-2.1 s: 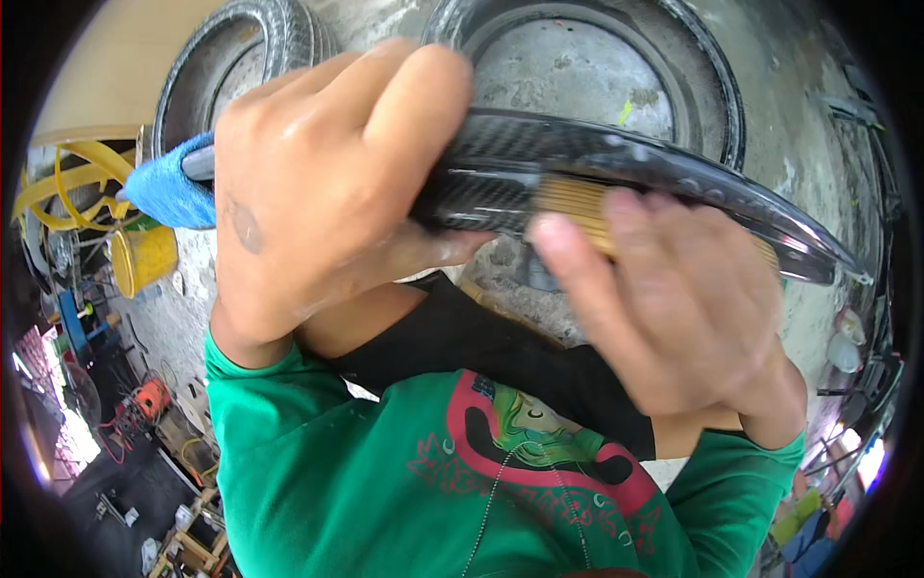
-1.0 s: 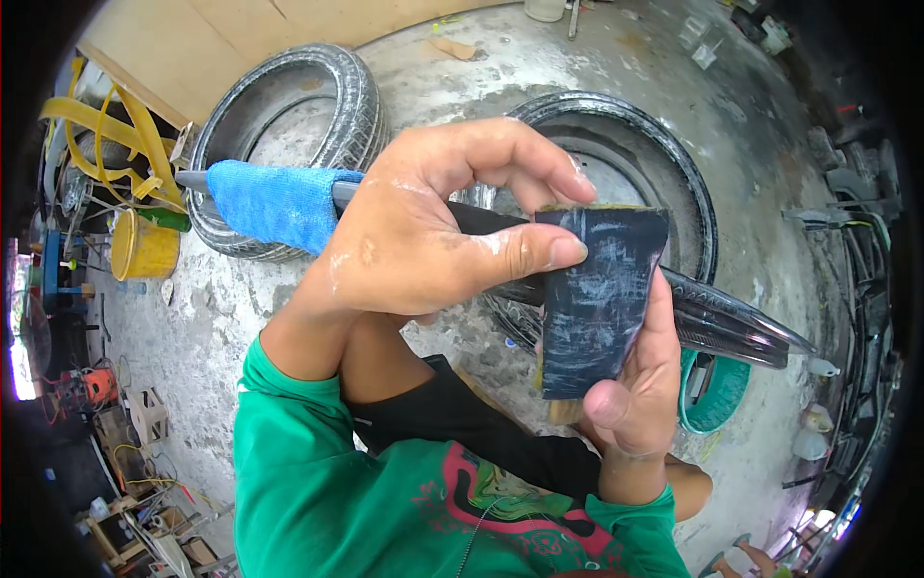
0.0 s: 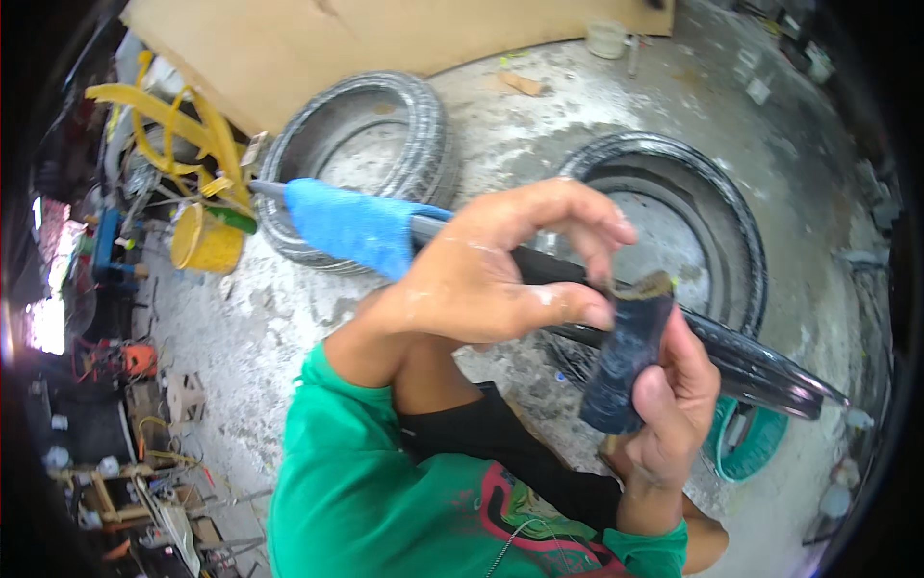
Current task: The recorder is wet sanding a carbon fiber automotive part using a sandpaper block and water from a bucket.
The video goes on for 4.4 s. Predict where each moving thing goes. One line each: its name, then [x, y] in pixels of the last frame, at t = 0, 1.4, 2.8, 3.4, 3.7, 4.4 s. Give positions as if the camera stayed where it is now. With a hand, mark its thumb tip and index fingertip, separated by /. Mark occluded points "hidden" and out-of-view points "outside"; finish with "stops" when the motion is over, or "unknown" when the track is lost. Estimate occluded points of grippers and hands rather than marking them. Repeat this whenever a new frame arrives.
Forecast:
long black carbon fiber part: [537, 269] [607, 314] [596, 285] [623, 296] [610, 298] [612, 311]
wooden block wrapped in black sandpaper: [630, 354] [706, 388] [707, 351] [773, 382] [767, 384] [695, 367]
left hand: [599, 317]/[618, 231] [585, 377]/[621, 248] [590, 342]/[602, 246] [608, 360]/[635, 247] [604, 355]/[599, 237] [595, 356]/[589, 248]
right hand: [652, 373]/[654, 287] [700, 415]/[694, 388] [734, 389]/[719, 359] [771, 401]/[771, 379] [764, 399]/[770, 391] [699, 383]/[710, 367]

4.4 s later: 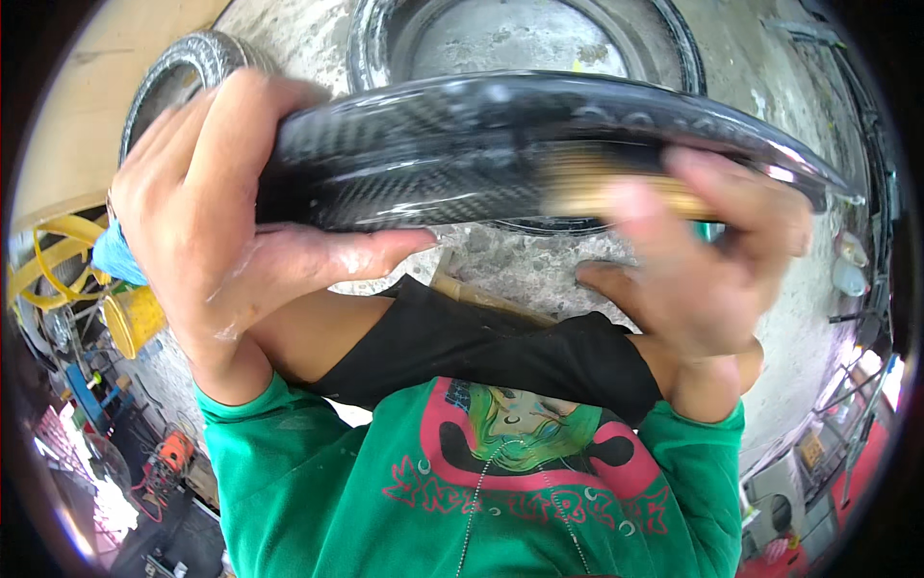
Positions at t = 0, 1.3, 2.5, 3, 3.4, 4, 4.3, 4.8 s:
long black carbon fiber part: [433, 152] [438, 144] [467, 121] [407, 125] [412, 128] [419, 122] [629, 140] [631, 163]
wooden block wrapped in black sandpaper: [621, 185] [644, 257] [760, 188] [636, 159] [592, 172] [734, 172] [769, 275] [785, 213]
left hand: [421, 246]/[291, 105] [424, 240]/[330, 48] [398, 135]/[307, 62] [424, 185]/[372, 79] [384, 146]/[286, 94] [400, 142]/[290, 97] [398, 180]/[302, 39] [551, 168]/[617, 46]
right hand: [641, 205]/[647, 184] [681, 240]/[580, 137] [754, 193]/[762, 172] [693, 177]/[695, 163] [652, 185]/[627, 168] [740, 198]/[750, 181] [801, 294]/[805, 252] [851, 218]/[811, 143]

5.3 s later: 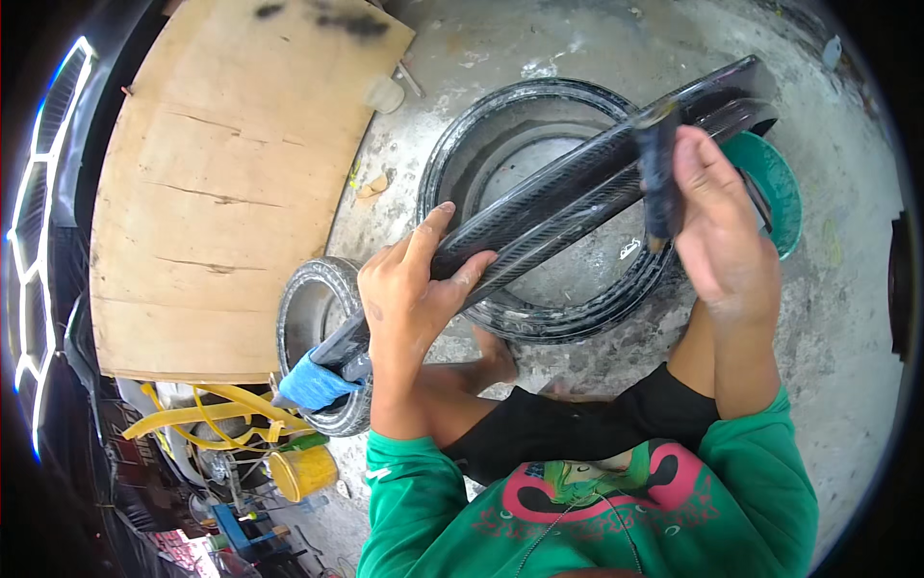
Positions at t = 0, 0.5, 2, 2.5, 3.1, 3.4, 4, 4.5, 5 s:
long black carbon fiber part: [534, 217] [579, 192] [579, 192] [579, 192] [579, 192] [579, 192] [458, 308] [475, 300] [472, 301]
wooden block wrapped in black sandpaper: [658, 173] [561, 252] [526, 284] [523, 266] [520, 295] [508, 272] [551, 275] [594, 240] [561, 262]
left hand: [484, 256]/[450, 207] [527, 283]/[486, 209] [493, 277]/[473, 237] [494, 288]/[465, 260] [486, 298]/[453, 263] [479, 297]/[433, 264] [450, 350]/[430, 290] [453, 337]/[430, 276] [455, 338]/[437, 276]
right hand: [686, 140]/[653, 132] [578, 237]/[556, 224] [541, 294]/[509, 224] [525, 319]/[524, 227] [523, 347]/[509, 261] [540, 327]/[534, 269] [611, 275]/[549, 278] [634, 248]/[577, 260] [605, 274]/[541, 283]

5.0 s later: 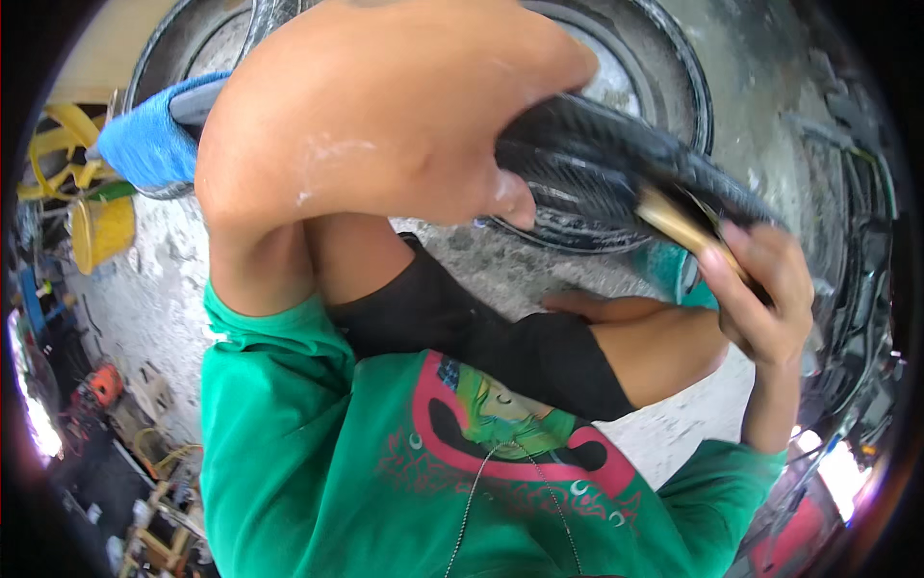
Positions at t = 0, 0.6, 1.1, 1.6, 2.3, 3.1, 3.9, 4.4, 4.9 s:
long black carbon fiber part: [534, 152] [471, 123] [503, 117] [489, 117] [492, 127] [488, 135] [505, 134] [568, 135] [663, 164]
wooden block wrapped in black sandpaper: [693, 234] [616, 189] [725, 218] [735, 221] [656, 201] [732, 245] [688, 218] [646, 307] [587, 294]
left hand: [486, 187]/[554, 91] [524, 208]/[542, 97] [540, 214]/[565, 94] [528, 198]/[565, 83] [493, 203]/[531, 99] [479, 211]/[535, 91] [458, 208]/[513, 82] [510, 127]/[529, 61] [610, 149]/[643, 96]
right hand: [697, 275]/[686, 247] [687, 246]/[670, 217] [749, 262]/[743, 229] [756, 261]/[756, 230] [694, 255]/[693, 218] [729, 278]/[752, 248] [708, 252]/[719, 220] [677, 317]/[682, 270] [610, 297]/[603, 271]

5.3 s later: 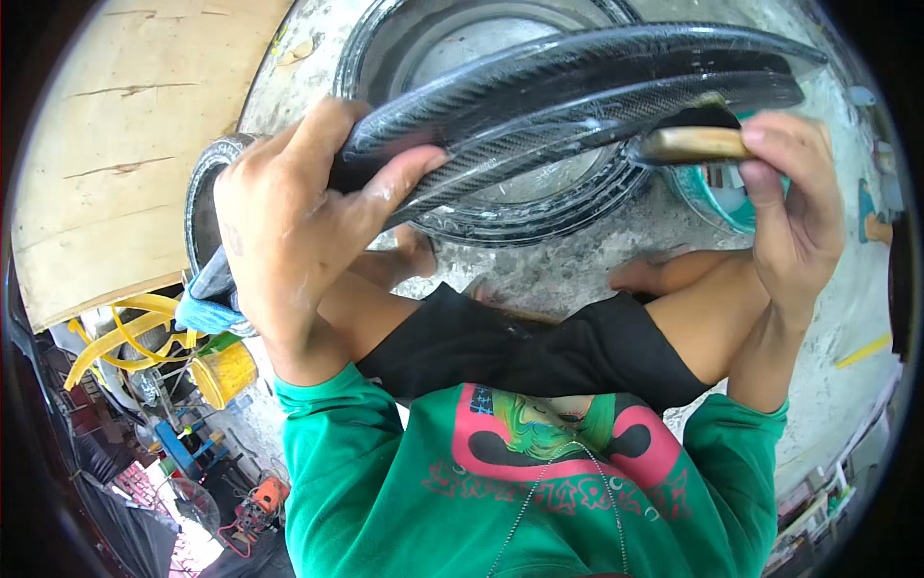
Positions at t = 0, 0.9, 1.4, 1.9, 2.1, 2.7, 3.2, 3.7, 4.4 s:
long black carbon fiber part: [462, 137] [478, 134] [507, 110] [541, 83] [545, 98] [563, 74] [554, 79] [545, 86] [541, 96]
wooden block wrapped in black sandpaper: [700, 143] [749, 84] [742, 74] [781, 64] [852, 142] [751, 136] [737, 143] [641, 188] [724, 153]
left hand: [413, 159]/[359, 122] [408, 153]/[357, 127] [377, 160]/[341, 135] [356, 164]/[321, 138] [375, 157]/[339, 133] [368, 152]/[328, 129] [382, 158]/[331, 135] [390, 160]/[341, 131] [390, 158]/[342, 130]
right hand: [722, 171]/[715, 136] [767, 98]/[752, 81] [773, 81]/[764, 64] [806, 87]/[802, 72] [854, 152]/[859, 122] [773, 148]/[758, 79] [761, 152]/[774, 77] [680, 190]/[644, 102] [751, 166]/[771, 80]

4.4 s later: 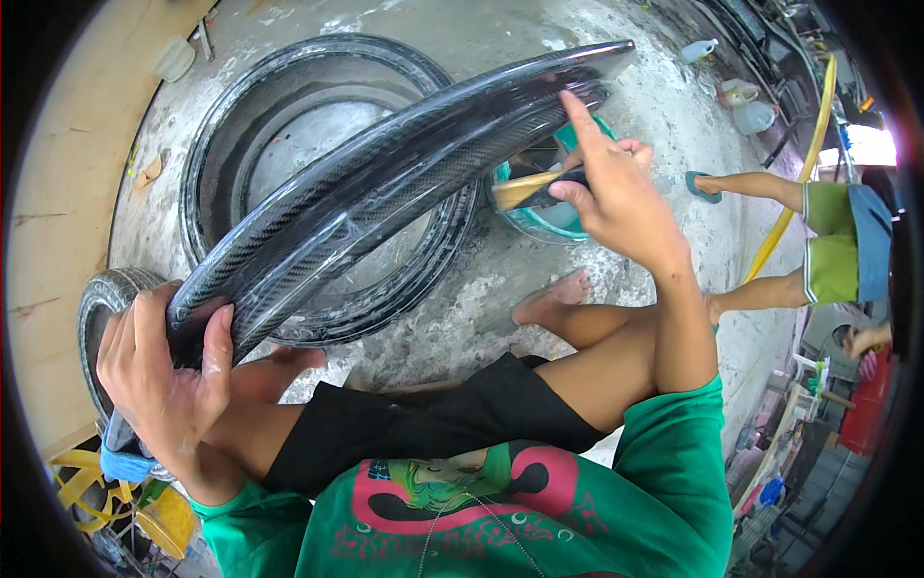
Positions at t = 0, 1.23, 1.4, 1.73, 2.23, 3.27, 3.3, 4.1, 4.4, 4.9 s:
long black carbon fiber part: [332, 210] [327, 227] [325, 230] [322, 237] [310, 249] [297, 243] [298, 244] [325, 232] [318, 228] [326, 233]
wooden block wrapped in black sandpaper: [534, 188] [570, 167] [506, 192] [433, 252] [535, 176] [543, 118] [540, 117] [556, 104] [512, 117] [595, 93]
right hand: [567, 187]/[570, 98] [601, 163]/[585, 94] [553, 182]/[534, 110] [469, 232]/[455, 170] [577, 168]/[533, 116] [581, 128]/[558, 98] [572, 126]/[558, 99] [580, 108]/[563, 94] [570, 107]/[544, 92] [616, 107]/[607, 91]

